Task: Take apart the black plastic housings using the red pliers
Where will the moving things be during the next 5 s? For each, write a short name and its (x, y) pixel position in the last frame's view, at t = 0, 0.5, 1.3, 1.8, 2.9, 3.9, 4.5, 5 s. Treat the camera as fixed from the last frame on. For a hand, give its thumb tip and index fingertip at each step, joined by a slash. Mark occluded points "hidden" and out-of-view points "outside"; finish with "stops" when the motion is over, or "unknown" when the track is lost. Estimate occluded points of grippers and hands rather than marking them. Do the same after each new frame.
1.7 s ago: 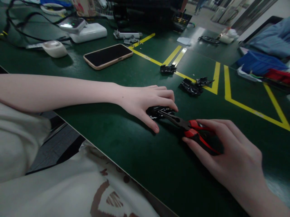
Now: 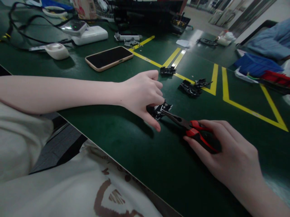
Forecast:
red-handled needle-nose pliers: (190, 127) (190, 127) (192, 126) (191, 127) (206, 122) (207, 120) (199, 128) (187, 136)
left hand: (160, 129)/(147, 107) (158, 128)/(173, 110) (154, 114)/(168, 101) (159, 126)/(178, 110) (155, 127)/(179, 115) (155, 119)/(183, 99) (168, 93)/(176, 99) (173, 86)/(183, 88)
right hand: (188, 137)/(196, 123) (187, 138)/(196, 123) (188, 137)/(197, 124) (187, 138)/(197, 124) (198, 134)/(210, 121) (200, 128)/(210, 116) (198, 138)/(205, 117) (195, 142)/(198, 125)

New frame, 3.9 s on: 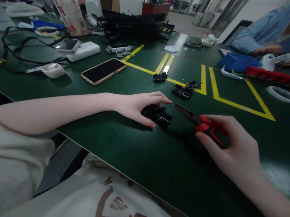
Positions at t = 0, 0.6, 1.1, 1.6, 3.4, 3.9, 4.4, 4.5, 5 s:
red-handled needle-nose pliers: (200, 122) (194, 130) (185, 139) (187, 143) (197, 135) (193, 137) stops
black plastic housing: (182, 92) (182, 92) (182, 92) (189, 96) (195, 96) stops
left hand: (153, 126)/(176, 104) (162, 101)/(170, 105) (166, 93)/(175, 94) (184, 96)/(189, 94) unknown
right hand: (195, 130)/(202, 117) (195, 140)/(198, 119) (193, 144)/(193, 127) (192, 146)/(194, 130) (201, 136)/(200, 125) (202, 135)/(198, 127) (198, 138)/(196, 129) stops

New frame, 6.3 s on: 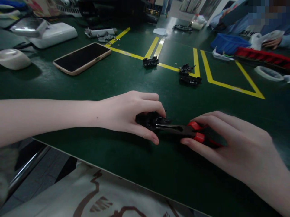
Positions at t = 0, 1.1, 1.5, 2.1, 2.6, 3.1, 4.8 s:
red-handled needle-nose pliers: (190, 131) (190, 130) (195, 129) (192, 128) (192, 131) (192, 130) (202, 114)
left hand: (156, 142)/(162, 119) (154, 138)/(162, 122) (152, 133)/(163, 124) (152, 139)/(164, 121) (152, 139)/(166, 122) (152, 137)/(166, 127) unknown
right hand: (185, 137)/(195, 125) (181, 133)/(196, 126) (184, 133)/(201, 122) (184, 130)/(197, 121) (185, 133)/(199, 127) (183, 132)/(200, 129) (199, 117)/(201, 112)

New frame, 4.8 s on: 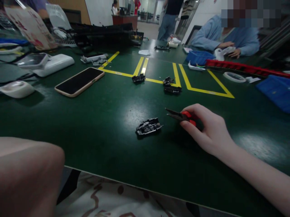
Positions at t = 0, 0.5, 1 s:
red-handled needle-nose pliers: (184, 118) (188, 115) (203, 106)
right hand: (180, 120)/(183, 116) (186, 117)/(185, 115) (196, 107)/(194, 109)

